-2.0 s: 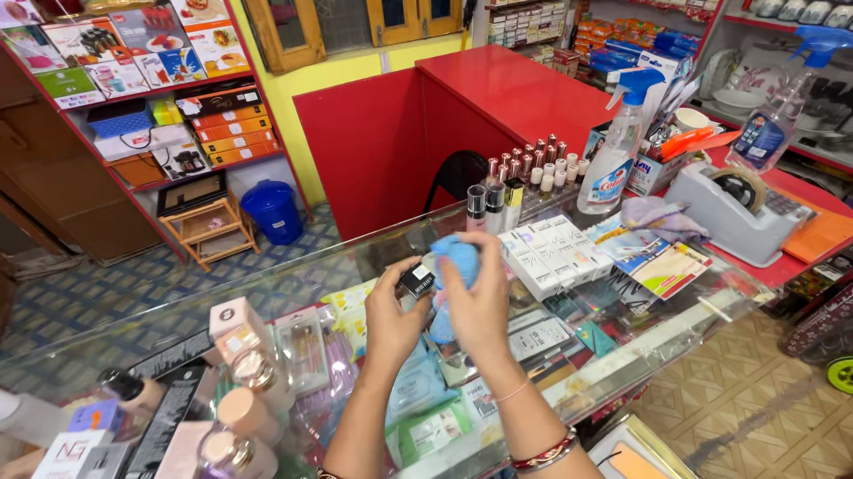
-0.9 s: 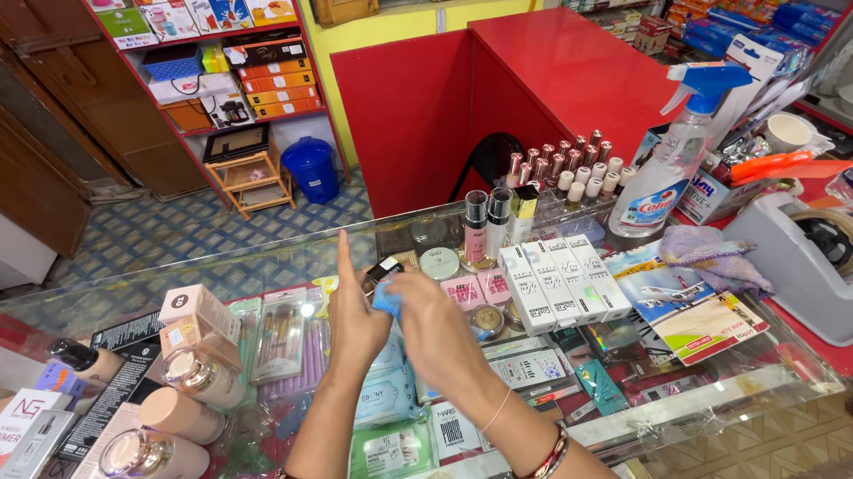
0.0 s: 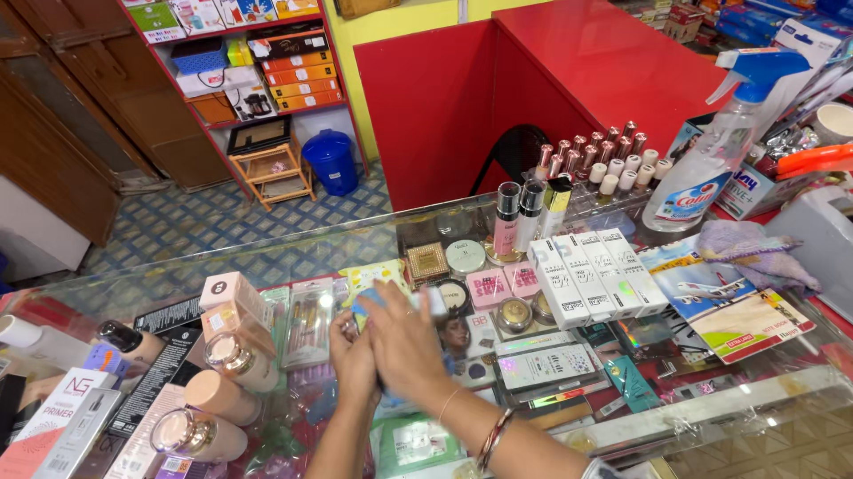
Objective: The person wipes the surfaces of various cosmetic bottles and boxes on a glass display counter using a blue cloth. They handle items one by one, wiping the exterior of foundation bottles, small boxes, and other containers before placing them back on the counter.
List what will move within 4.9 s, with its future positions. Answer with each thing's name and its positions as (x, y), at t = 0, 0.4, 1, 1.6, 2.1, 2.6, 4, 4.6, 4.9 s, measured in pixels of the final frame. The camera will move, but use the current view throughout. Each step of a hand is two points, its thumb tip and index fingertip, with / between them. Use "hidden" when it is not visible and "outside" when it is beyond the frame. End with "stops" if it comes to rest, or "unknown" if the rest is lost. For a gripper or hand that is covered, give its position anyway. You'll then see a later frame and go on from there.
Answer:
blue cloth: (373, 301) (443, 322) (417, 345) (422, 336) (418, 348) (435, 318) (416, 304) (426, 291) (392, 309)
gold cosmetic box with black end: (393, 309) (401, 298) (411, 291) (403, 293) (412, 288) (404, 301) (388, 310) (396, 305) (408, 293)
left hand: (370, 317)/(353, 310) (396, 319)/(366, 309) (395, 332)/(380, 301) (394, 328)/(374, 304) (395, 327)/(378, 297) (395, 323)/(389, 293) (399, 321)/(354, 280) stops
right hand: (383, 321)/(373, 296) (462, 292)/(449, 272) (400, 330)/(379, 297) (409, 324)/(384, 287) (402, 336)/(381, 300) (449, 295)/(435, 258) (391, 314)/(391, 285) (407, 296)/(406, 264) (395, 317)/(382, 289)

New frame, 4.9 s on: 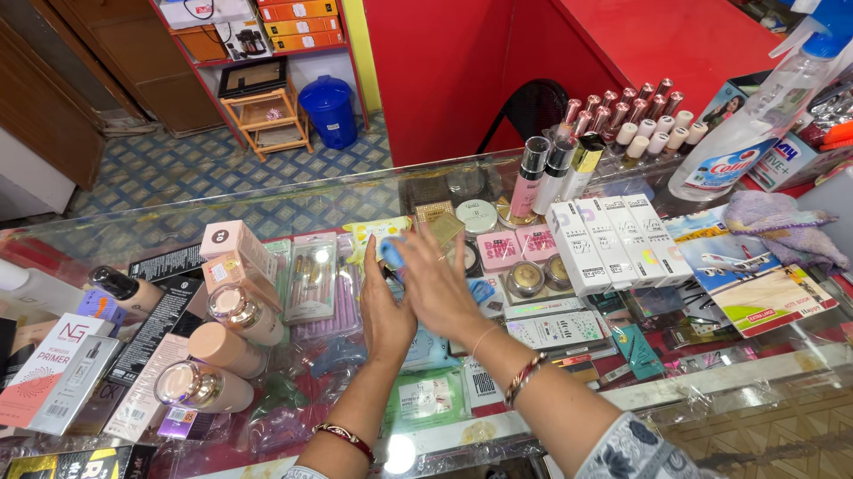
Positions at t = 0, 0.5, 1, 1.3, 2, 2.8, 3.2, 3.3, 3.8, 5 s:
blue cloth: (407, 263) (414, 261) (452, 242) (450, 256) (430, 238) (434, 232) (417, 246) (433, 225) (426, 229) (407, 250)
gold cosmetic box with black end: (424, 247) (422, 249) (417, 260) (417, 262) (410, 266) (411, 264) (401, 268) (406, 263) (404, 260) (394, 266)
left hand: (411, 277)/(367, 235) (412, 280)/(372, 234) (418, 287)/(400, 256) (411, 288)/(404, 257) (424, 285)/(371, 234) (422, 286)/(370, 235) (415, 279)/(368, 233) (419, 283)/(366, 233) (419, 278)/(368, 235) (409, 284)/(351, 236)
right hand: (409, 272)/(396, 242) (405, 276)/(402, 243) (442, 237)/(443, 212) (447, 241)/(446, 214) (425, 244)/(417, 218) (431, 240)/(429, 210) (411, 253)/(409, 222) (424, 233)/(424, 205) (417, 234)/(417, 209) (402, 258)/(395, 231)

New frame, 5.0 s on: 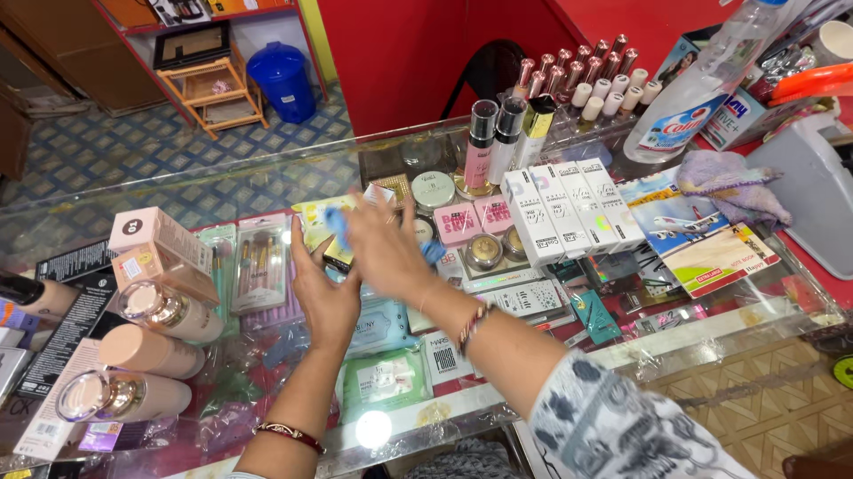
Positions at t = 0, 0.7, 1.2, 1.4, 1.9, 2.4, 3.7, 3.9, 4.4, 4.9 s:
blue cloth: (357, 229) (367, 206) (371, 184) (351, 176) (329, 196) (361, 189) (390, 231) (383, 214) (360, 211) (377, 226)
gold cosmetic box with black end: (344, 247) (345, 245) (350, 233) (342, 228) (336, 225) (350, 224) (358, 253) (354, 233) (345, 224) (341, 216)
left hand: (361, 265)/(293, 217) (366, 258)/(290, 215) (370, 251)/(338, 224) (365, 244)/(345, 216) (354, 221)/(345, 227) (358, 242)/(351, 211) (365, 286)/(339, 243) (369, 259)/(340, 226) (362, 232)/(354, 218) (369, 233)/(345, 224)
right hand: (352, 238)/(344, 209) (359, 212)/(359, 186) (367, 186)/(371, 154) (356, 192)/(357, 151) (339, 208)/(332, 177) (360, 194)/(363, 186) (392, 200)/(393, 199) (387, 180)/(373, 185) (360, 195)/(353, 176) (376, 195)/(367, 177)

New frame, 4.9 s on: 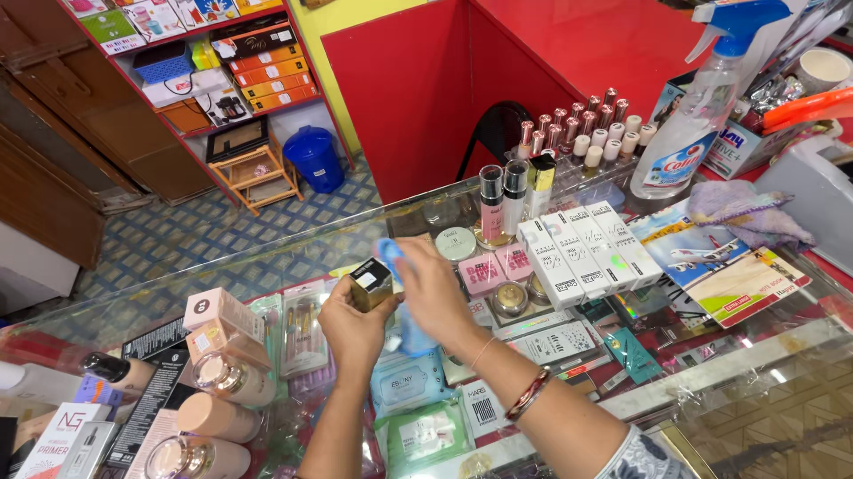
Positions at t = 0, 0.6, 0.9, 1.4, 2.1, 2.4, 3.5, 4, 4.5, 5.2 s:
blue cloth: (404, 293) (453, 346) (453, 346) (453, 346) (453, 346) (453, 346) (453, 346) (453, 346) (453, 346) (421, 337)
gold cosmetic box with black end: (372, 283) (370, 280) (416, 259) (453, 257) (457, 249) (463, 235) (470, 222) (473, 221) (472, 221) (476, 216)
left hand: (398, 297)/(377, 291) (355, 253)/(315, 278) (383, 257)/(381, 256) (450, 290)/(437, 249) (452, 259)/(421, 212) (472, 230)/(448, 200) (480, 222)/(468, 183) (483, 221)/(472, 185) (483, 231)/(465, 183) (414, 262)/(405, 238)
right hand: (401, 264)/(393, 249) (407, 308)/(410, 263) (420, 281)/(426, 247) (461, 258)/(466, 227) (485, 269)/(488, 247) (477, 280)/(497, 244) (480, 287)/(490, 240) (482, 289)/(491, 243) (482, 290)/(490, 245) (412, 359)/(409, 289)

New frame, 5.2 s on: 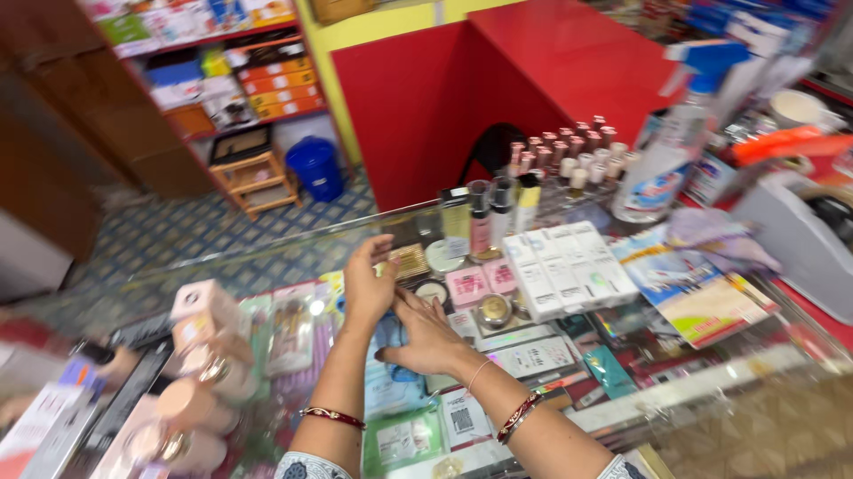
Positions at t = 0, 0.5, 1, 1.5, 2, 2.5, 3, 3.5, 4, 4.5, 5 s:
blue cloth: (392, 330) (351, 326) (118, 397) outside outside outside outside outside outside outside (99, 407)
left hand: (395, 262)/(388, 239) (341, 298)/(337, 298) (37, 421)/(34, 396) outside outside outside outside outside outside outside (26, 360)/outside
right hand: (385, 353)/(388, 286) (355, 327)/(344, 302) (71, 417)/(76, 390) outside outside outside outside outside outside outside (25, 373)/(9, 335)

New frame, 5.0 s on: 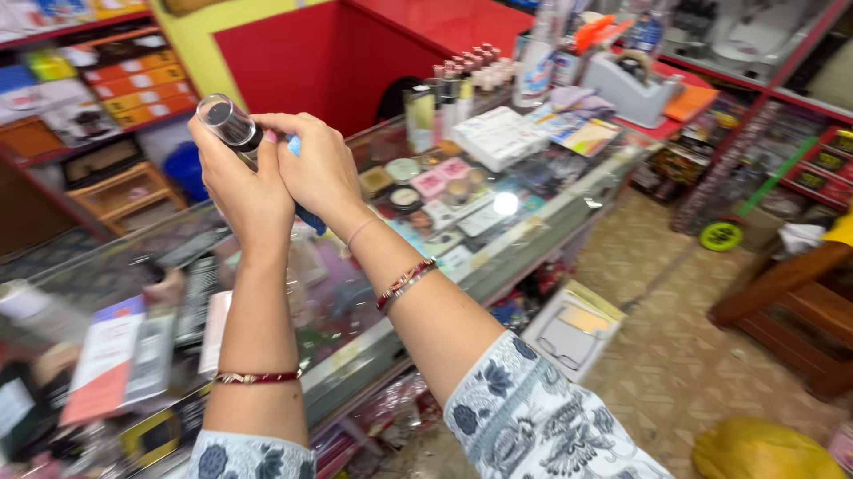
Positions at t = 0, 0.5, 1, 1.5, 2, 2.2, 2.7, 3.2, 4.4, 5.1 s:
blue cloth: (300, 180) (367, 118) (357, 108) (366, 125) (352, 124) (347, 129) (356, 119) (382, 157) (369, 165) (368, 180)
clear bottle with black pump and clear cap: (235, 130) (323, 102) (328, 119) (341, 142) (344, 143) (345, 144) (348, 145) (370, 162) hidden (349, 146)
left hand: (269, 132)/(220, 109) (346, 99)/(311, 78) (349, 113)/(315, 104) (358, 144)/(338, 131) (377, 142)/(364, 136) (377, 147)/(367, 135) (374, 160)/(361, 140) (380, 176)/(358, 142) (370, 112)/(355, 111) (367, 130)/(345, 132)
right hand: (274, 137)/(255, 116) (347, 105)/(342, 100) (343, 101)/(343, 101) (362, 129)/(361, 107) (358, 118)/(349, 116) (356, 117)/(345, 117) (364, 112)/(353, 108) (390, 145)/(379, 142) (368, 179)/(359, 150) (366, 197)/(362, 162)

